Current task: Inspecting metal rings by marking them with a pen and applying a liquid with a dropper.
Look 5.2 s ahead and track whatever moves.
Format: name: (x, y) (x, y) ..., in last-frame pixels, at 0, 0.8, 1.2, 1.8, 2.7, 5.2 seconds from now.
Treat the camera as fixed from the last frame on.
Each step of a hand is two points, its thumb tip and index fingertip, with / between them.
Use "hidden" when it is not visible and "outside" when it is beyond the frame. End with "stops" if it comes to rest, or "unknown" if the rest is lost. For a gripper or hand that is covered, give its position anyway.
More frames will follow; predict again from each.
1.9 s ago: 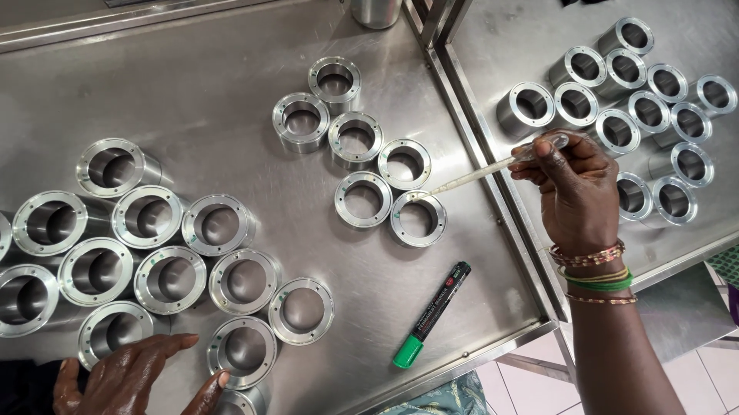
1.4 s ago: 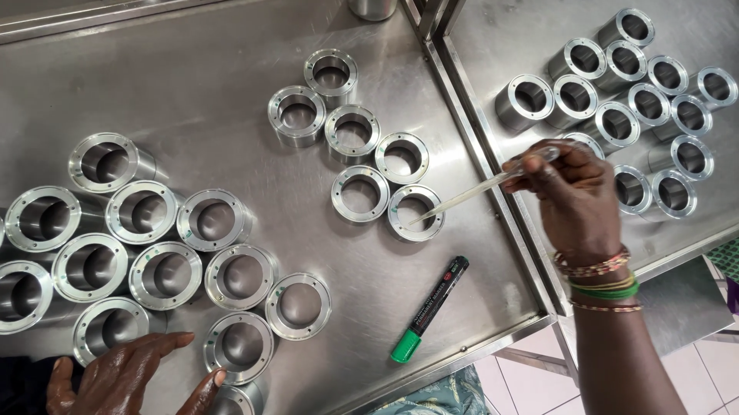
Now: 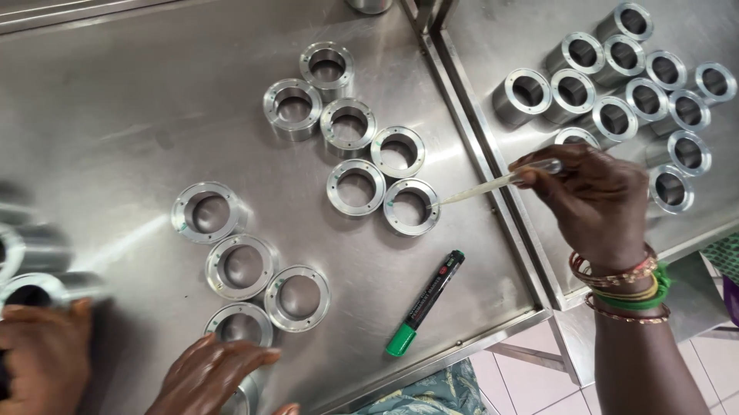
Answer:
clear plastic dropper: (497, 183) (310, 42) (307, 54) (267, 67) (5, 161) hidden
metal ring: (326, 65) (311, 79) (308, 81) (262, 95) outside hidden
metal ring: (292, 105) (292, 105) (292, 117) (270, 133) (43, 234) hidden
metal ring: (348, 123) (348, 123) (347, 130) (326, 133) (108, 201) hidden
metal ring: (397, 152) (392, 160) (386, 166) (350, 179) (154, 235) hidden
metal ring: (356, 188) (347, 199) (346, 203) (316, 227) (213, 274) hidden
metal ring: (411, 206) (407, 216) (410, 218) (380, 217) (265, 314) hidden
metal ring: (206, 212) (206, 212) (206, 212) (206, 236) (81, 278) hidden
metal ring: (240, 267) (240, 267) (240, 267) (235, 293) (137, 314) hidden
metal ring: (297, 299) (297, 299) (297, 299) (295, 321) (137, 383) hidden
metal ring: (239, 332) (239, 332) (239, 332) (236, 364) (45, 363) hidden
metal ring: (234, 398) (234, 398) (234, 398) outside outside hidden
left hand: outside/(222, 372) (434, 247)/(418, 203) (428, 245)/(407, 198) (404, 256)/(392, 205) (308, 316)/(289, 274) unknown
right hand: (539, 162)/(543, 151) (367, 20)/(356, 21) (362, 24)/(350, 26) (318, 33)/(306, 37) (58, 101)/(51, 108) (522, 141)/(515, 95)

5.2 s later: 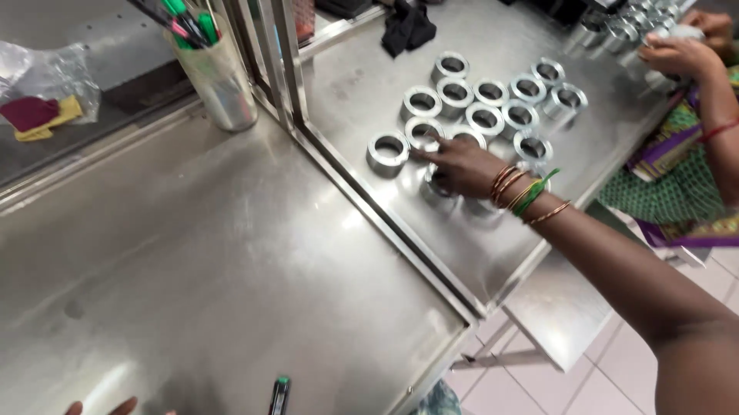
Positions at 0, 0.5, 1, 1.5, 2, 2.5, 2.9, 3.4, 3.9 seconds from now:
metal ring: (388, 149) (383, 147) (310, 273) (185, 316) (181, 309) (164, 309) (105, 346) (101, 347) (94, 346)
metal ring: (424, 134) (423, 138) (359, 235) (231, 272) (231, 264) (223, 259) (159, 297) (149, 301) (154, 290)
metal ring: (440, 182) (407, 179) (362, 301) (246, 327) (245, 316) (235, 304) (175, 345) (170, 349) (171, 333)
metal ring: (465, 141) (465, 141) (465, 141) (465, 141) (466, 137) (417, 189) (199, 301) stops
metal ring: (455, 91) (455, 91) (455, 91) (455, 91) (464, 96) (396, 156) (154, 247) stops
metal ring: (485, 118) (485, 118) (485, 118) hidden hidden hidden (296, 222) (212, 244) (212, 244)
metal ring: (532, 146) (532, 146) (532, 146) (532, 146) (532, 146) (532, 146) (532, 146) (530, 141) (490, 160)
metal ring: (509, 192) (509, 192) (509, 192) (509, 192) (509, 192) (509, 192) (509, 192) (495, 184) (492, 191)
right hand: (433, 179)/(412, 146) (407, 168)/(390, 150) (346, 287)/(327, 279) (453, 137)/(450, 119) (467, 138)/(462, 107) (422, 187)/(410, 163) (323, 245)/(310, 218) (492, 179)/(525, 148) (494, 190)/(494, 169)

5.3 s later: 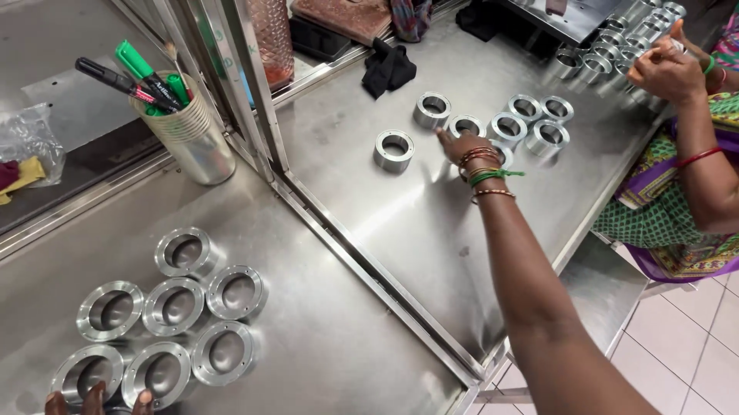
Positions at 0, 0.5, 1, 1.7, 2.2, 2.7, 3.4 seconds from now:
metal ring: hidden (59, 413) outside hidden hidden hidden outside
metal ring: hidden (115, 352) (98, 367) hidden hidden (82, 390) (70, 392)
metal ring: (394, 146) (398, 161) (283, 388) (197, 404) stops
metal ring: (465, 128) (411, 130) (343, 337) (249, 368) stops
metal ring: (498, 154) (436, 262) (350, 413) outside stops
metal ring: (508, 127) (508, 127) (508, 127) (508, 127) (489, 127) (459, 171) (317, 384)
metal ring: (524, 107) (524, 107) (524, 107) (524, 107) (500, 99) (494, 165) (304, 365)
metal ring: (551, 134) (551, 134) (551, 134) (551, 134) (538, 119) (464, 205) (382, 407)
right hand: (435, 130)/(463, 136) (415, 145)/(416, 138) (348, 388)/(318, 369) (485, 135)/(502, 112) (496, 138)/(501, 112) (468, 204)/(464, 176) (388, 366)/(356, 346)

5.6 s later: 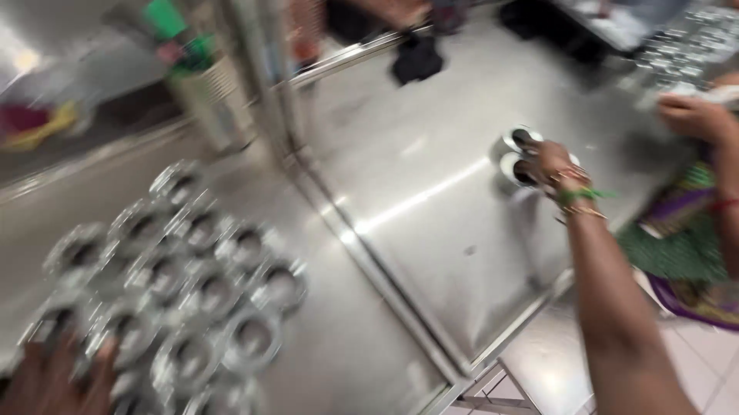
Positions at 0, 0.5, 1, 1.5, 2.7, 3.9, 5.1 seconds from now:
metal ring: (516, 169) (315, 374) outside stops
metal ring: (523, 141) (364, 325) (294, 353) (306, 356) stops
metal ring: (562, 169) (396, 385) (344, 386) (356, 390) stops
left hand: (104, 374)/(108, 340) (88, 349)/(44, 325) outside outside outside outside outside
right hand: (529, 168)/(523, 145) (351, 384)/(329, 374) outside/(269, 370) outside (148, 406)/(167, 404) outside outside

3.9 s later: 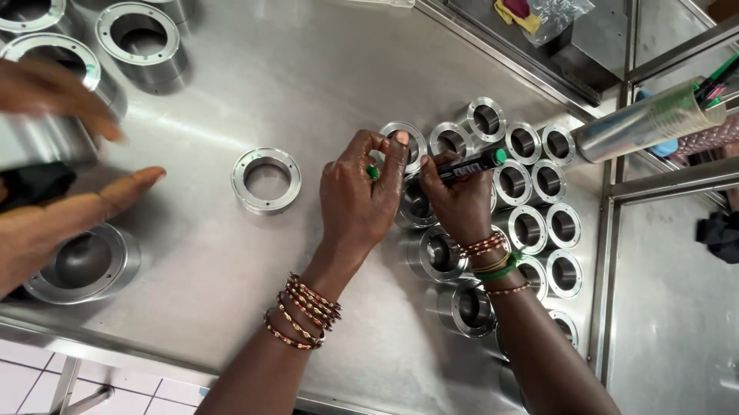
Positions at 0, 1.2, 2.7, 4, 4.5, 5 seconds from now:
black and green marker: (464, 168) (515, 98) (575, 148) (590, 97) (629, 118) (616, 103)
left hand: (405, 137)/(392, 156) (385, 132)/(390, 154) (377, 139)/(392, 159) (384, 148)/(395, 166) stops
right hand: (420, 161)/(422, 173) (482, 88)/(477, 107) (540, 135)/(533, 157) (561, 87)/(555, 107) (596, 110)/(593, 118) (589, 95)/(583, 113)

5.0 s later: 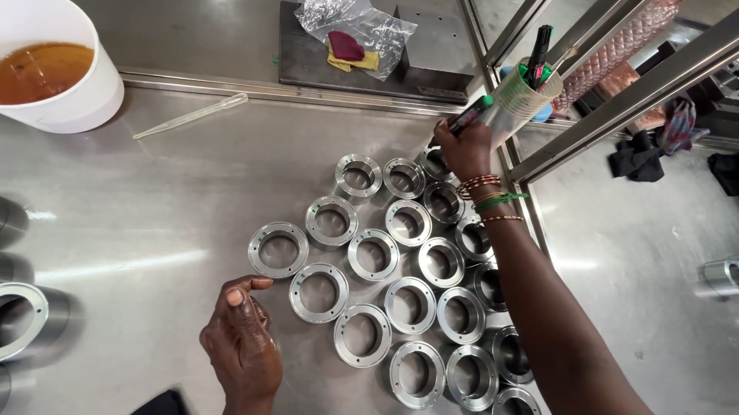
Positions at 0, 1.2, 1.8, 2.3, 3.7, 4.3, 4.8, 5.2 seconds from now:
black and green marker: (462, 120) (509, 194) (499, 217) (456, 229) (431, 262) (514, 269) (547, 328) (519, 349)
left hand: (232, 290)/(268, 285) (239, 287)/(272, 285) (241, 289)/(272, 287) (245, 297)/(275, 291) (224, 302)/(260, 293) (218, 302)/(258, 297) (219, 303)/(255, 300) (222, 312)/(253, 310)
right hand: (436, 122)/(441, 138) (478, 191)/(480, 212) (465, 214)/(467, 234) (428, 234)/(438, 247) (398, 266)/(407, 281) (484, 264)/(487, 279) (507, 318)/(506, 330) (479, 341)/(481, 355)

